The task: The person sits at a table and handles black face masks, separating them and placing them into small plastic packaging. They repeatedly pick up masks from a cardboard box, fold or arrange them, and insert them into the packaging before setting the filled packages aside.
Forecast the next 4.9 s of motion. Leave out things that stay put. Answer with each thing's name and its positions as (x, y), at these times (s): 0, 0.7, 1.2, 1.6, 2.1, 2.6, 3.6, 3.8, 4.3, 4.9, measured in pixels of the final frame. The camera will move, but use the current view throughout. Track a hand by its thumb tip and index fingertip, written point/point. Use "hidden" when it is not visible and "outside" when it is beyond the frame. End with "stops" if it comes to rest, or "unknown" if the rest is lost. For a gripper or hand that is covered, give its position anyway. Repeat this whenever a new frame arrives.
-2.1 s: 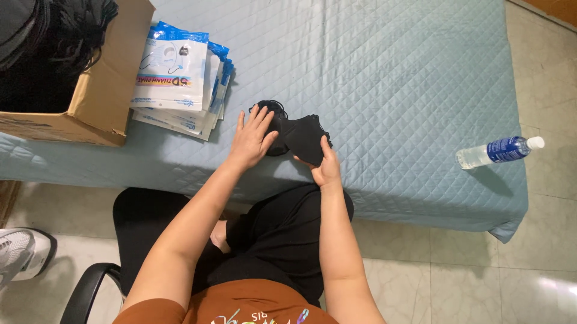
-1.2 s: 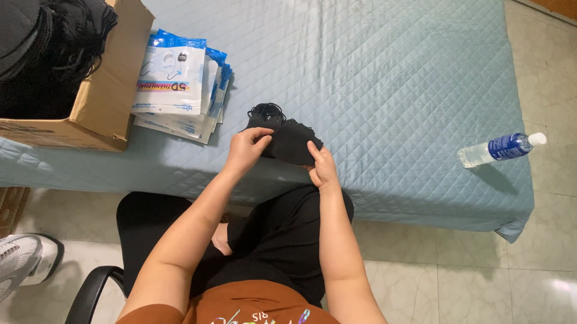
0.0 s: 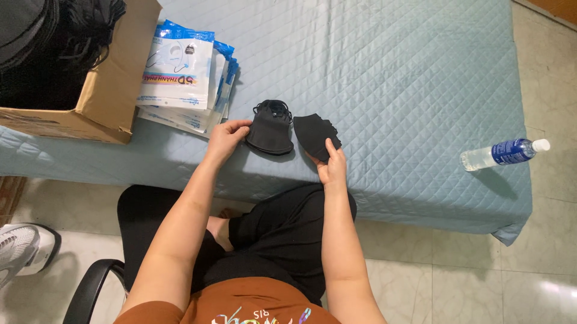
stack of black face masks: (270, 133) (270, 133) (270, 133) (270, 133) (270, 133) (270, 133) (270, 133) (282, 132) (287, 153) (218, 231)
small bunch of black face masks: (316, 136) (309, 137) (303, 141) (315, 144) (321, 140) (314, 140) hidden hidden hidden hidden
black face mask: hidden hidden (296, 140) (291, 137) (270, 129) (271, 133) hidden hidden hidden hidden
left hand: (247, 130)/(251, 122) (243, 127)/(248, 120) (276, 139)/(275, 130) (268, 129)/(268, 126) (251, 127)/(252, 118) (253, 130)/(253, 122) (251, 127)/(252, 119) (264, 131)/(249, 120) (276, 152)/(268, 135) (269, 156)/(259, 151)
right hand: (327, 137)/(327, 133) (320, 139)/(321, 134) (310, 141)/(311, 134) (316, 136)/(315, 134) (331, 138)/(330, 139) (328, 135)/(324, 136) (309, 139)/(305, 132) (294, 145)/(295, 134) (283, 151)/(290, 141) (284, 162)/(296, 135)

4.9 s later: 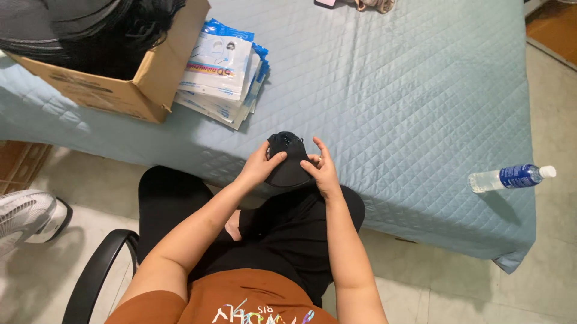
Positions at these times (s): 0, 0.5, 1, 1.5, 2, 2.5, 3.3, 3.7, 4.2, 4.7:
stack of black face masks: (288, 162) (181, 246) (194, 233) (189, 221) (194, 222) (215, 221) (232, 223) (241, 209) (226, 232) hidden
white and blue plastic mask pouch: (219, 60) (219, 60) (219, 60) (220, 65) (270, 109) (261, 153) (272, 162) (272, 165) (267, 160) (267, 157)
left hand: (287, 154)/(278, 150) (252, 216)/(258, 176) (236, 222)/(240, 207) (233, 218)/(237, 201) (232, 217)/(235, 200) (239, 203)/(239, 180) (254, 191)/(251, 172) (248, 170)/(247, 169) (257, 193)/(255, 180) (267, 175)/(264, 167)
right hand: (301, 162)/(314, 138) (256, 201)/(257, 163) (228, 131)/(225, 110) (225, 96)/(225, 89) (291, 129)/(289, 121) (257, 178)/(258, 175) (257, 184)/(257, 180) (258, 185)/(257, 183) (265, 181)/(264, 179) (264, 180)/(264, 177)

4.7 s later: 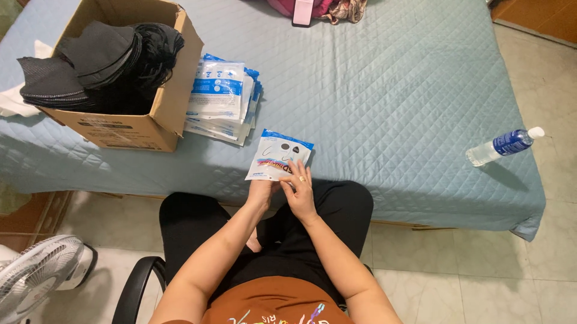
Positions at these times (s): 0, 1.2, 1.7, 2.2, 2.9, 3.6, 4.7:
white and blue plastic mask pouch: (280, 157) (347, 137) (421, 144) (425, 139) stops
thick bunch of black face masks: hidden hidden hidden hidden (97, 48) (108, 44) (234, 104)
left hand: (283, 177)/(278, 170) (278, 190)/(279, 184) (249, 208)/(251, 204) (232, 192)/(235, 188) (122, 91)/(98, 60) (105, 65)/(96, 40) (219, 121)/(219, 112)
right hand: (280, 182)/(280, 179) (348, 149)/(344, 150) (416, 156)/(417, 154) (408, 173)/(412, 169) (368, 207)/(375, 205) (375, 212)/(376, 214) (344, 180)/(346, 168)

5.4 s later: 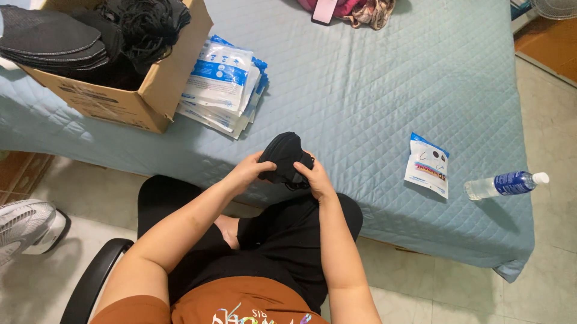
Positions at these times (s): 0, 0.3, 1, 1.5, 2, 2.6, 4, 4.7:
thick bunch of black face masks: (286, 159) (284, 159) (285, 143) (301, 138) (310, 149) (309, 152) (327, 146) (322, 147)
black face mask: hidden hidden hidden hidden hidden hidden (297, 118) (282, 144)
left hand: (277, 163)/(276, 156) (280, 149)/(279, 150) (279, 146)/(275, 132) (292, 147)/(296, 128) (299, 163)/(313, 154) (293, 155)/(287, 133) (275, 121)/(274, 118) (264, 140)/(268, 134)
right hand: (291, 163)/(296, 149) (291, 163)/(295, 147) (318, 149)/(319, 142) (303, 157)/(297, 149) (337, 145)/(307, 144) (331, 145)/(314, 140) (334, 149)/(326, 148) (333, 152)/(326, 150)

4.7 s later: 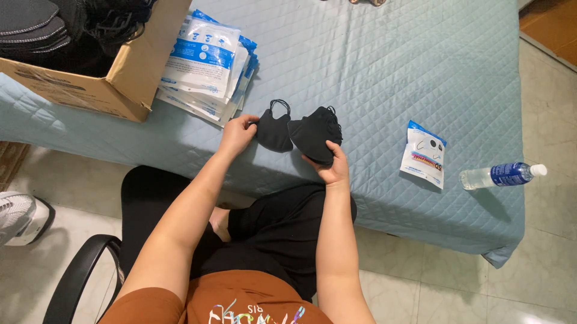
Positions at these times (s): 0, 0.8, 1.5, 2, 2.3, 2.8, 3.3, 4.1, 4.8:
thick bunch of black face masks: (315, 135) (309, 137) (310, 136) (330, 133) (325, 132) (314, 133) (308, 135) (319, 137) (320, 136)
black face mask: hidden hidden (300, 137) (275, 127) (275, 128) (272, 129) (276, 131) (276, 131) hidden
black face mask: hidden hidden hidden hidden hidden hidden hidden (287, 106) (274, 125)
left hand: (254, 126)/(258, 120) (284, 134)/(277, 123) (274, 131)/(274, 127) (252, 123)/(254, 117) (253, 126)/(254, 119) (249, 127)/(250, 120) (275, 126)/(273, 118) (264, 111)/(261, 104) (255, 124)/(254, 116)
right hand: (327, 141)/(319, 138) (311, 142)/(309, 135) (312, 142)/(312, 136) (336, 136)/(333, 138) (329, 136)/(327, 137) (324, 139)/(320, 138) (313, 142)/(310, 137) (325, 137)/(320, 136) (328, 136)/(322, 137)

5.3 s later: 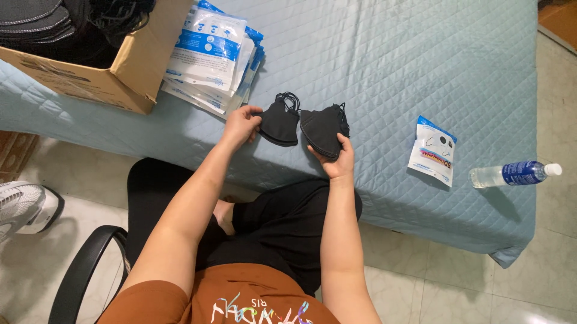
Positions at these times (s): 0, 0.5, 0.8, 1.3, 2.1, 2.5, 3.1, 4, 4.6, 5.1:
left hand: (260, 120)/(262, 112) (260, 121)/(263, 113) (257, 118)/(259, 109) (290, 126)/(286, 112) (263, 114)/(260, 109) (263, 117)/(261, 108) (258, 116)/(259, 103) (276, 125)/(280, 116) (294, 126)/(285, 106) (287, 124)/(287, 111)
right hand: (337, 131)/(328, 131) (332, 132)/(323, 132) (329, 133)/(321, 133) (322, 133)/(316, 131) (338, 130)/(332, 131) (337, 130)/(331, 131) (333, 129)/(328, 130) (331, 130)/(326, 131) (323, 132)/(314, 131) (319, 135)/(315, 129)

